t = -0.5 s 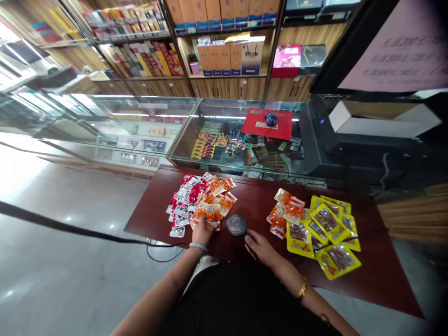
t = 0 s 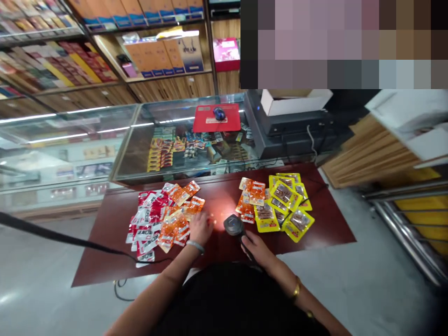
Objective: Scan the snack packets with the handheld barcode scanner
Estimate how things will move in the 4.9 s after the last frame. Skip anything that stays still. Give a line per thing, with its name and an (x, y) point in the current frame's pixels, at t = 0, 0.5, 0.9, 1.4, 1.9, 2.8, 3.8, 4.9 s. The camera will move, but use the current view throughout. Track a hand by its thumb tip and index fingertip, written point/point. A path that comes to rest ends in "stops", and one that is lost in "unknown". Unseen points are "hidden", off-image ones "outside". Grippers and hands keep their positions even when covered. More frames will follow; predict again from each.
handheld barcode scanner: (234, 226) (258, 227) (233, 219) (208, 225) (235, 219) (267, 218) (228, 217) (258, 220)
orange snack packet: (246, 213) (249, 207) (226, 218) (173, 222) (171, 218) (171, 218) hidden hidden
orange snack packet: (242, 203) (242, 203) (242, 203) (242, 203) (242, 203) (248, 201) (214, 198) (183, 207)
left hand: (213, 221)/(211, 217) (247, 217)/(246, 215) (224, 228)/(221, 228) (179, 230)/(177, 234) (215, 210)/(214, 205) (258, 195)/(253, 179) (206, 189)/(207, 190) (245, 208)/(237, 200)
right hand: (242, 236)/(238, 239) (266, 240)/(260, 240) (241, 228)/(239, 231) (215, 234)/(215, 233) (242, 228)/(239, 230) (274, 230)/(267, 231) (235, 227)/(233, 228) (265, 231)/(263, 235)

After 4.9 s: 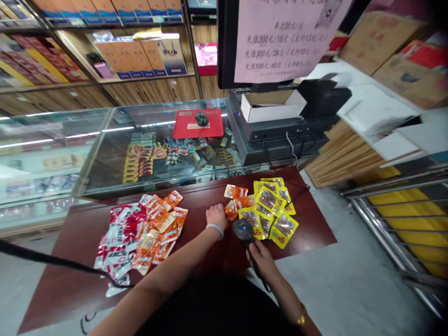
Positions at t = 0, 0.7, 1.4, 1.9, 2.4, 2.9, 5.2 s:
handheld barcode scanner: (243, 231) (198, 231) (230, 219) (239, 223) (204, 227) (200, 231) (206, 231)
orange snack packet: (232, 209) (189, 224) (170, 223) (170, 223) hidden hidden hidden
orange snack packet: (236, 192) (236, 192) (236, 192) (230, 195) (197, 206) (156, 226) hidden
orange snack packet: (246, 202) (246, 202) (246, 202) (246, 202) (246, 202) (246, 202) (148, 231)
left hand: (230, 218)/(222, 210) (187, 233)/(178, 230) (219, 203)/(217, 193) (226, 198)/(222, 196) (194, 211)/(192, 210) (159, 227)/(152, 227) (166, 228)/(154, 221)
right hand: (250, 243)/(248, 247) (206, 242)/(206, 240) (237, 229)/(237, 236) (245, 234)/(243, 238) (211, 237)/(213, 241) (208, 242)/(208, 243) (213, 244)/(213, 238)

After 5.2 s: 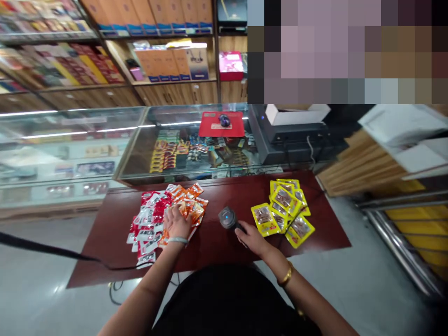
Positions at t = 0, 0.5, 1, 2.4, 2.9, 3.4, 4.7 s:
handheld barcode scanner: (227, 218) (279, 219) (278, 216) (253, 203) (277, 209) (245, 210) (277, 206)
yellow snack packet: (265, 219) (262, 217) (256, 209) (211, 188) stops
yellow snack packet: (279, 221) (279, 221) (279, 221) (279, 221) (269, 221) (229, 211) (220, 201)
left hand: (190, 213)/(181, 206) (261, 227)/(257, 229) (261, 216)/(256, 215) (233, 203)/(232, 194) (264, 221)/(264, 214) (227, 216)/(221, 216) (262, 201)/(262, 197)
right hand: (235, 230)/(233, 226) (286, 230)/(283, 236) (287, 225)/(284, 232) (260, 213)/(260, 221) (284, 219)/(278, 225) (253, 219)/(253, 225) (283, 217)/(277, 222)

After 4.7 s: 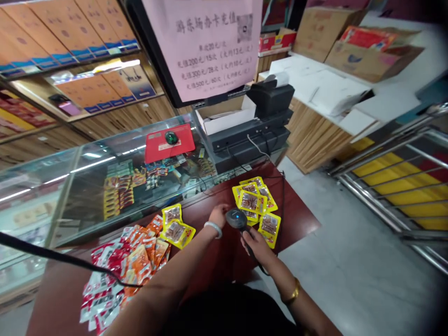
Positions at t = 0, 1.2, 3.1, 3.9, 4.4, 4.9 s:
handheld barcode scanner: (237, 219) (202, 237) (204, 254) (200, 257) (234, 223) (249, 224)
yellow snack packet: (249, 217) (194, 234) (169, 240) stops
yellow snack packet: (252, 203) (252, 203) (198, 235) (184, 261) (194, 259) (194, 259)
left hand: (229, 213)/(229, 209) (186, 236)/(186, 237) (197, 246)/(199, 243) (181, 272)/(170, 276) (219, 221)/(216, 218) (241, 197)/(236, 195)
right hand: (243, 231)/(242, 236) (210, 247)/(216, 252) (214, 264)/(212, 260) (209, 268)/(209, 261) (241, 234)/(243, 240) (255, 234)/(252, 236)

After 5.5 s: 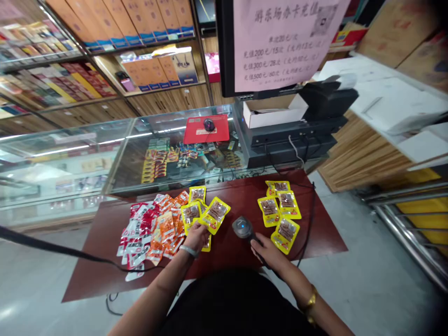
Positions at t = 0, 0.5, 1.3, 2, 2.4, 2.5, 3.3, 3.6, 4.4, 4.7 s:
handheld barcode scanner: (243, 228) (222, 231) (244, 228) (298, 240) (282, 233) (273, 231) (221, 231) (236, 225) (278, 221) (279, 220)
yellow snack packet: (215, 215) (207, 227) (207, 221) stops
yellow snack packet: (285, 234) (285, 234) (285, 234) (286, 230) (265, 229) (258, 228) (189, 224) (190, 222) (202, 219) (202, 219)
left hand: (209, 226)/(204, 225) (200, 240)/(199, 236) (222, 233)/(216, 235) (281, 237)/(277, 231) (265, 237)/(260, 230) (257, 237)/(253, 230) (190, 238)/(184, 236) (192, 229)/(185, 222) (268, 211)/(258, 196) (266, 212)/(260, 205)
right hand: (250, 240)/(250, 244) (230, 240)/(230, 243) (250, 242)/(251, 245) (306, 255)/(297, 251) (291, 249)/(281, 244) (282, 246)/(273, 243) (229, 243)/(231, 246) (243, 238)/(246, 244) (283, 231)/(276, 232) (284, 230)/(278, 232)

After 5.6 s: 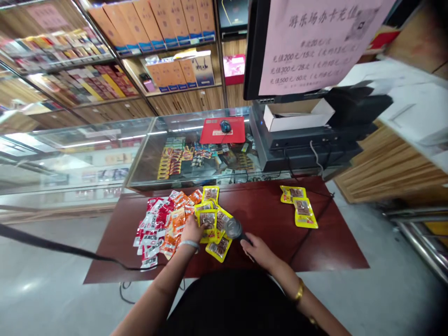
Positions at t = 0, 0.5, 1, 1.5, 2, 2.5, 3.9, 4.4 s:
handheld barcode scanner: (233, 229) (257, 219) (309, 224) (319, 225) (286, 210) (241, 214) (290, 218) (251, 208)
yellow snack packet: (304, 212) (304, 212) (303, 209) (304, 210) (266, 211) (219, 205) (226, 195) (226, 195)
yellow snack packet: (293, 194) (293, 194) (293, 194) (293, 194) (293, 194) (293, 194) hidden (237, 208)
left hand: (205, 223)/(197, 219) (235, 215)/(234, 205) (295, 214)/(292, 210) (297, 215)/(297, 214) (265, 216)/(263, 215) (218, 209)/(213, 209) unknown
right hand: (240, 241)/(241, 244) (264, 231)/(263, 239) (316, 236)/(305, 236) (325, 236)/(315, 236) (293, 221)/(288, 228) (246, 223)/(248, 230) (295, 229)/(289, 233) (259, 218)/(259, 226)

